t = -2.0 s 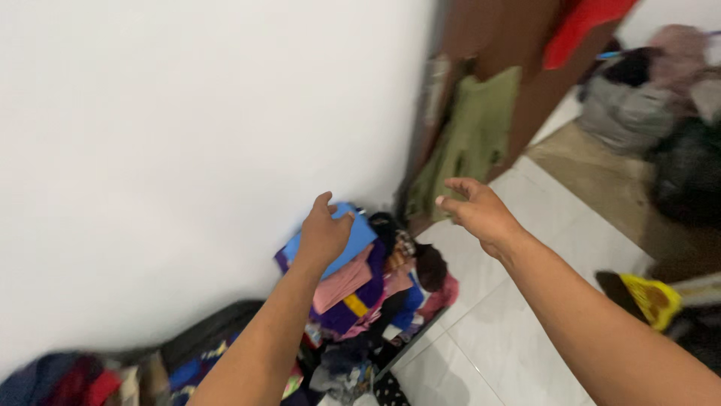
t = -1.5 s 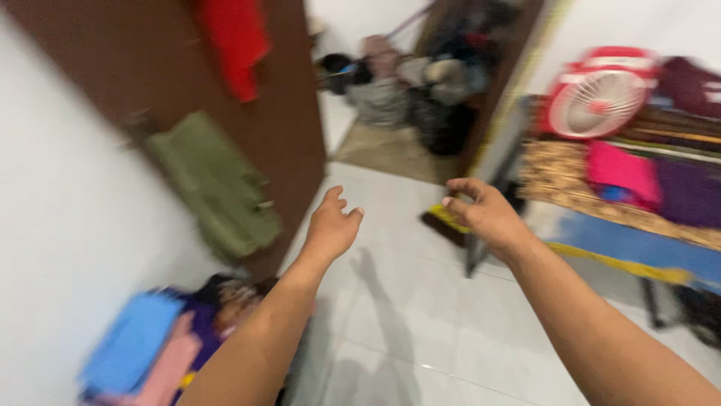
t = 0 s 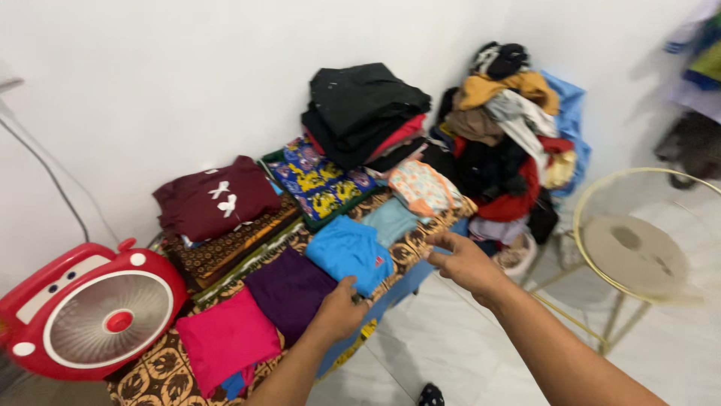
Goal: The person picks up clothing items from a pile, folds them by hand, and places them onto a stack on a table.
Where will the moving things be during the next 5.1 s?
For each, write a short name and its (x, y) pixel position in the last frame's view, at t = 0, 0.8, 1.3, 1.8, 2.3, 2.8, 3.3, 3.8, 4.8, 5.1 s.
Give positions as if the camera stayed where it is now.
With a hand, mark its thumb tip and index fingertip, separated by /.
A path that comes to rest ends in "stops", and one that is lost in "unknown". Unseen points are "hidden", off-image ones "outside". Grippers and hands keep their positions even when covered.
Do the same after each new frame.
light blue folded shorts: (349, 253) (356, 265) (360, 268) (364, 243) (364, 260) (367, 262) (364, 256) (365, 258) hidden hidden
left hand: (367, 303)/(351, 277) (335, 229)/(327, 233) (340, 232)/(323, 231) (329, 205)/(326, 206) (334, 233)/(327, 241) (340, 230)/(338, 249) (340, 227)/(331, 229) (335, 233)/(328, 244) (499, 121)/(490, 103) (547, 117)/(534, 105)
right hand: (424, 255)/(425, 241) (364, 216)/(368, 210) (359, 220)/(377, 209) (357, 201)/(368, 193) (360, 222)/(375, 211) (358, 230)/(370, 231) (356, 220)/(361, 224) (376, 205)/(383, 223) (636, 132)/(632, 138) (675, 132)/(671, 140)

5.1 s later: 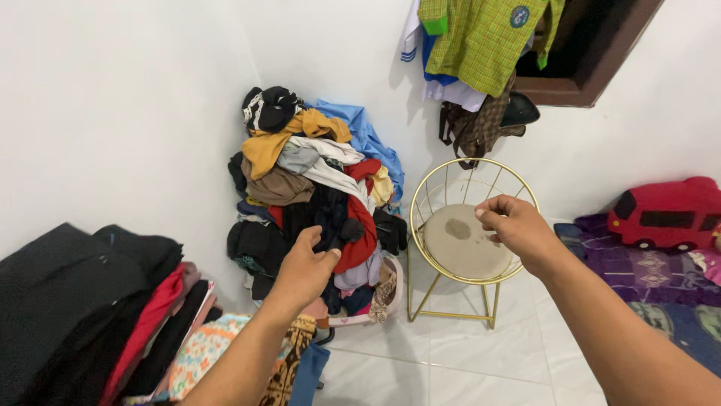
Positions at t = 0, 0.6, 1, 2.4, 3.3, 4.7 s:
small white printed garment: hidden hidden hidden (464, 212) (438, 158) (425, 188)
left hand: (335, 250)/(316, 226) (354, 198)/(347, 190) (377, 200)/(368, 196) (453, 213)/(454, 207) (436, 153)/(438, 149) (380, 167)/(381, 164)
right hand: (478, 212)/(478, 217) (412, 194)/(415, 182) (401, 177)/(401, 169) (455, 140)/(459, 143) (442, 161)/(444, 150) (426, 189)/(427, 189)

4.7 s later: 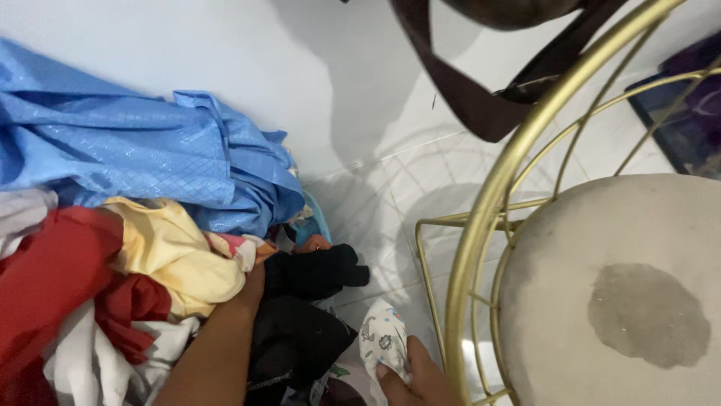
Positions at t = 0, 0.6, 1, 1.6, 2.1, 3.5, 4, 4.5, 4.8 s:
small white printed garment: (383, 342) (383, 360) (368, 380) hidden hidden hidden hidden hidden hidden
left hand: (260, 249)/(261, 235) (192, 391)/(210, 349) unknown
right hand: (385, 370)/(387, 340) outside/(399, 369) outside/(374, 404) unknown

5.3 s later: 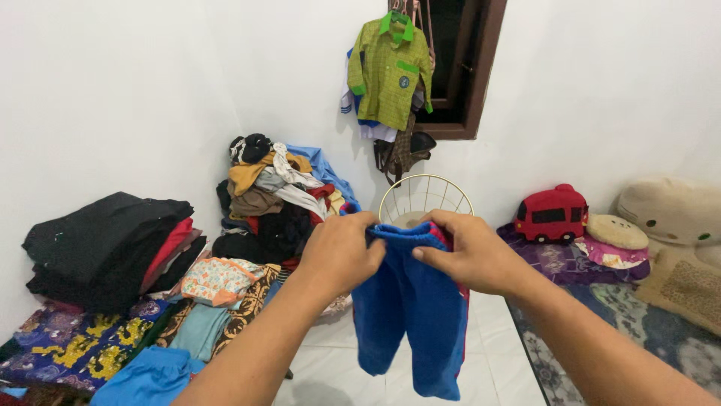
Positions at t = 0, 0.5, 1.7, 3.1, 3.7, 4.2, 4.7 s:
blue pants with red side stripes: (412, 304) (399, 310) (499, 322) (409, 306) (453, 289) (468, 304) (443, 295)
left hand: (373, 236)/(376, 228) (410, 269)/(383, 242) (493, 275)/(482, 259) (398, 246)/(422, 247) (381, 317)/(397, 330) (395, 294)/(405, 288) (389, 300)/(384, 280)
right hand: (416, 256)/(411, 236) (421, 260)/(414, 239) (516, 273)/(534, 272) (418, 276)/(433, 245) (496, 223)/(495, 200) (534, 231)/(525, 208) (531, 241)/(534, 217)

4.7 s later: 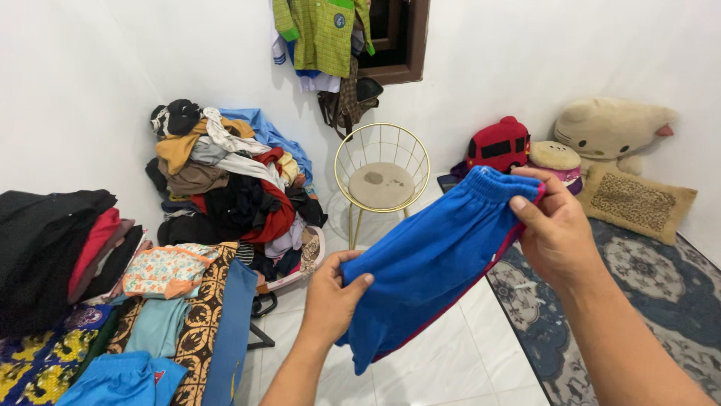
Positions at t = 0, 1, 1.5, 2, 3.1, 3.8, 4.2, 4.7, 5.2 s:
blue pants with red side stripes: (428, 265) (365, 275) (345, 297) (344, 316) (332, 310) (334, 302) (342, 322) stops
left hand: (372, 276)/(364, 255) (292, 265)/(304, 267) (301, 275)/(307, 266) (311, 286)/(313, 269) (303, 292)/(311, 271) (314, 301)/(324, 268) (322, 307)/(329, 275) (323, 304)/(333, 273) (326, 302)/(338, 274)
right hand: (516, 198)/(518, 172) (407, 259)/(395, 249) (384, 244)/(368, 236) (373, 273)/(363, 256) (377, 253)/(382, 255) (355, 265)/(352, 271) (339, 281)/(332, 284) (350, 296)/(350, 302) (352, 298)/(346, 299)

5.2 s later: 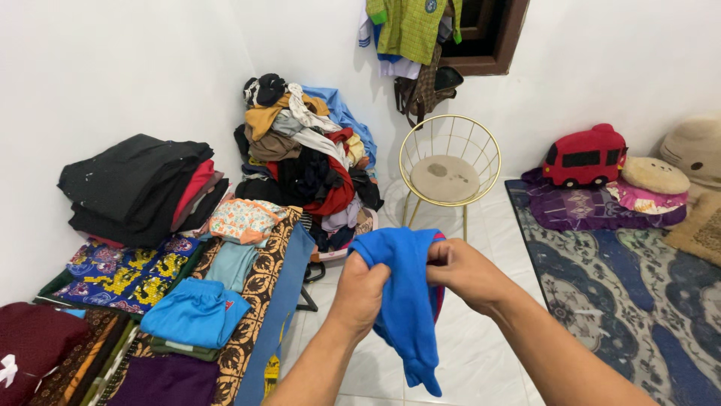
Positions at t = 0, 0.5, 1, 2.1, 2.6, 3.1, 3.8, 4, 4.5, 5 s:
blue pants with red side stripes: (403, 293) (403, 293) (390, 281) (367, 257) (385, 254) (387, 256) (402, 293) (416, 304) (417, 334) (407, 328)
left hand: (389, 270)/(405, 246) (386, 261)/(398, 240) (362, 255)/(372, 230) (343, 230)/(346, 219) (364, 221)/(367, 214) (375, 220)/(376, 214) (383, 257)/(401, 253) (400, 281)/(407, 272) (400, 298)/(406, 297) (396, 294)/(404, 288)
right hand: (413, 272)/(406, 272) (417, 267)/(412, 271) (451, 243)/(440, 251) (418, 289)/(398, 249) (412, 278)/(409, 250) (421, 272)/(408, 252) (425, 263)/(420, 250) (421, 266)/(423, 260) (416, 281)/(424, 275) (410, 294)/(413, 296)

